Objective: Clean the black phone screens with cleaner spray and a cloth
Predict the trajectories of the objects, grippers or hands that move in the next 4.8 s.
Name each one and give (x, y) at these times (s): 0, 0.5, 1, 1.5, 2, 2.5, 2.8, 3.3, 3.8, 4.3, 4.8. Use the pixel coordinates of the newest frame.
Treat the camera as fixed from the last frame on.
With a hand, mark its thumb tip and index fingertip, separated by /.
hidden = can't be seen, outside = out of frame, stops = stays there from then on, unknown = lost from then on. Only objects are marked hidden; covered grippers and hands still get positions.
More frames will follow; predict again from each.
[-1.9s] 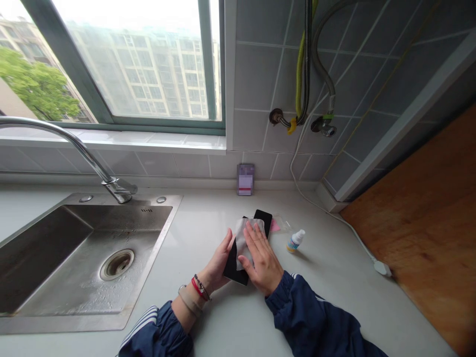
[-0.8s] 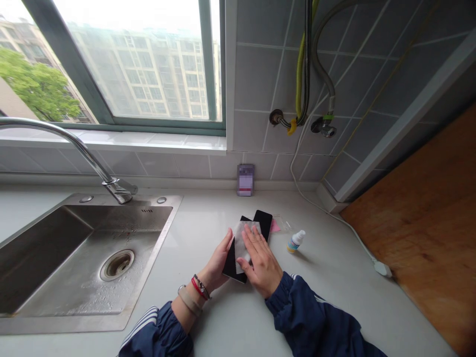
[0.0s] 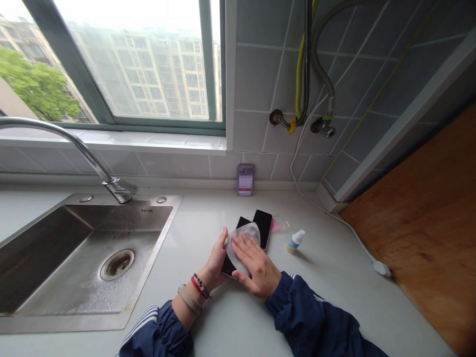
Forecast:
large black smartphone: (238, 250) (238, 252) (239, 252) (238, 250) (235, 240) (240, 257) (242, 260) stops
light grey cleaning cloth: (242, 247) (248, 242) (244, 245) (243, 245) (235, 251) (254, 237) (252, 243) (250, 245) (253, 239) stops
left hand: (229, 228)/(249, 236) (231, 228)/(248, 230) (228, 226)/(248, 231) (226, 226)/(251, 234) (218, 224)/(245, 225) (230, 228)/(248, 227) (232, 230)/(253, 233) (233, 232)/(253, 234) (236, 232)/(255, 233) (237, 232)/(248, 236) (238, 233)/(253, 237)
right hand: (233, 274)/(231, 244) (241, 256)/(243, 230) (235, 274)/(232, 242) (231, 279)/(230, 243) (229, 287)/(223, 259) (245, 252)/(247, 225) (239, 261)/(244, 230) (241, 259)/(242, 232) (246, 250)/(250, 224) stops

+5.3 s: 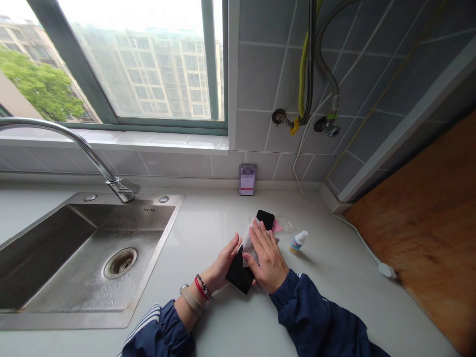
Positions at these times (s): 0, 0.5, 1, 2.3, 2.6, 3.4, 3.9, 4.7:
large black smartphone: (244, 263) (242, 255) (240, 249) (240, 249) (240, 248) (241, 257) (242, 254) (236, 240)
light grey cleaning cloth: (256, 241) (250, 246) (242, 249) (246, 243) (244, 244) (254, 238) (252, 243) (239, 255)
left hand: (241, 233)/(255, 236) (235, 231)/(254, 233) (229, 226)/(249, 231) (232, 227)/(251, 229) (231, 227)/(250, 229) (233, 229)/(249, 228) (231, 229)/(249, 227) (219, 222)/(242, 219)
right hand: (246, 253)/(250, 227) (237, 269)/(238, 237) (229, 290)/(225, 254) (239, 265)/(238, 237) (239, 265)/(237, 238) (244, 256)/(248, 228) (240, 262)/(242, 235) (227, 299)/(220, 272)

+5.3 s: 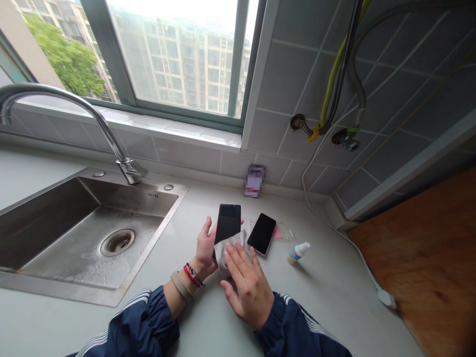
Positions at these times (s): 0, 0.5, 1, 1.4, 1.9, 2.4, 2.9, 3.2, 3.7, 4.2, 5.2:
large black smartphone: (228, 233) (236, 237) (246, 263) (245, 264) (227, 237) (225, 236) (227, 239) (236, 250) (238, 253) (233, 246) (235, 255)
light grey cleaning cloth: (231, 254) (232, 260) (249, 248) (245, 250) (227, 260) (223, 259) (232, 255) (241, 255) (247, 250) (259, 236) (237, 243)
left hand: (214, 217)/(237, 216) (219, 221)/(245, 220) (234, 241)/(250, 230) (239, 241)/(255, 234) (215, 219)/(235, 218) (212, 217)/(234, 217) (215, 219)/(235, 218) (227, 225)/(245, 229) (230, 226)/(252, 233) (223, 223)/(243, 225) (226, 223)/(251, 231)
right hand: (230, 280)/(223, 254) (209, 302)/(218, 256) (225, 275)/(237, 237) (230, 272)/(240, 234) (218, 289)/(222, 250) (221, 284)/(218, 254) (223, 281)/(222, 252) (230, 266)/(237, 237) (256, 244)/(252, 241) (270, 240)/(266, 240) (237, 263)/(237, 238)

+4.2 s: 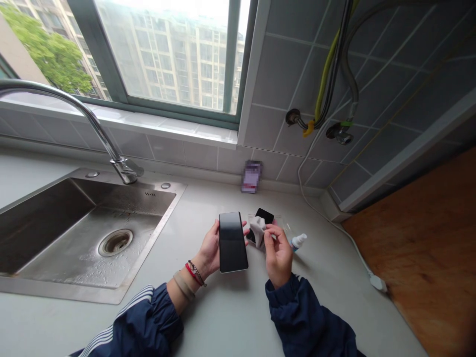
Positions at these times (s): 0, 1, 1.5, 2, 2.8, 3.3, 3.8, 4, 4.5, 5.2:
large black smartphone: (233, 241) (235, 249) (236, 260) (237, 268) (234, 262) (236, 269) (235, 266) (234, 262) (234, 262) (232, 254)
light grey cleaning cloth: (257, 230) (237, 237) (241, 237) (248, 238) (241, 248) (245, 239) (247, 236) (246, 233) (244, 235) (247, 240)
left hand: (222, 219)/(242, 220) (225, 218)/(250, 226) (239, 228)/(254, 234) (239, 230)/(257, 241) (236, 227)/(248, 227) (239, 230)/(254, 241) (239, 229)/(254, 235) (237, 225)/(253, 232) (234, 222)/(252, 229) (227, 218)/(247, 223)
right hand: (268, 233)/(265, 234) (237, 257)/(236, 233) (236, 258)/(237, 232) (242, 250)/(240, 231) (231, 265)/(228, 242) (242, 248)/(241, 230) (243, 246)/(243, 226) (242, 246)/(243, 226) (239, 250)/(239, 230) (243, 247)/(245, 227)

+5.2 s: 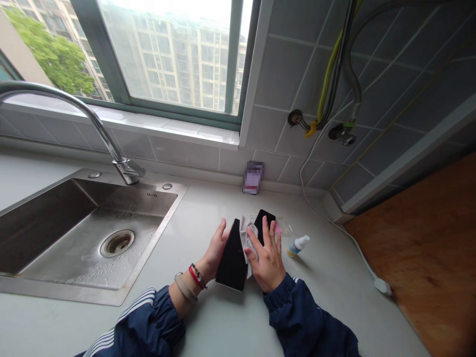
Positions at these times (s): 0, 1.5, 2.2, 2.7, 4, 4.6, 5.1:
large black smartphone: (234, 256) (235, 255) (237, 264) (238, 262) (240, 264) (237, 257) (237, 252)
light grey cleaning cloth: (249, 241) (270, 231) (244, 247) (245, 248) (247, 256) (247, 249) (245, 245)
right hand: (245, 248)/(247, 228) (277, 238)/(274, 247) (232, 267)/(237, 235) (243, 257)/(239, 259) (247, 250)/(246, 237) (263, 245)/(252, 242) (257, 254)/(247, 242)

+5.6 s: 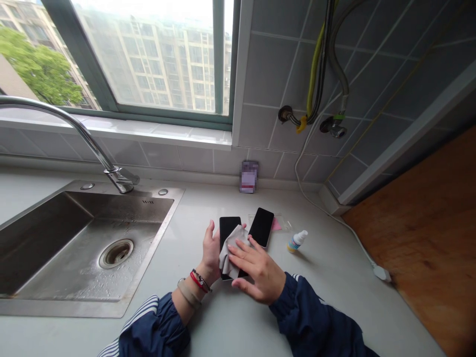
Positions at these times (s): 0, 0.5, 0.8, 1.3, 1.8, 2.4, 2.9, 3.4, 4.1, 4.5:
large black smartphone: (232, 248) (237, 264) stops
light grey cleaning cloth: (234, 251) (242, 237) (243, 235) (243, 235) (243, 236) (244, 235) (245, 237) stops
left hand: (218, 220)/(237, 219) (229, 224)/(247, 226) (227, 225)/(244, 224) (228, 230)/(237, 223) (232, 228)/(243, 227) (231, 229)/(240, 224) (234, 233)/(234, 223) (233, 227)/(238, 221) (229, 224)/(244, 227) (230, 225)/(243, 231)
right hand: (232, 286)/(227, 258) (236, 268)/(238, 235) (236, 264)/(238, 234) (238, 260)/(239, 233) (238, 261)/(237, 234) (241, 256)/(240, 232) (238, 261)/(238, 233) (237, 261)/(237, 234) (237, 262)/(236, 237) (241, 256)/(237, 243)

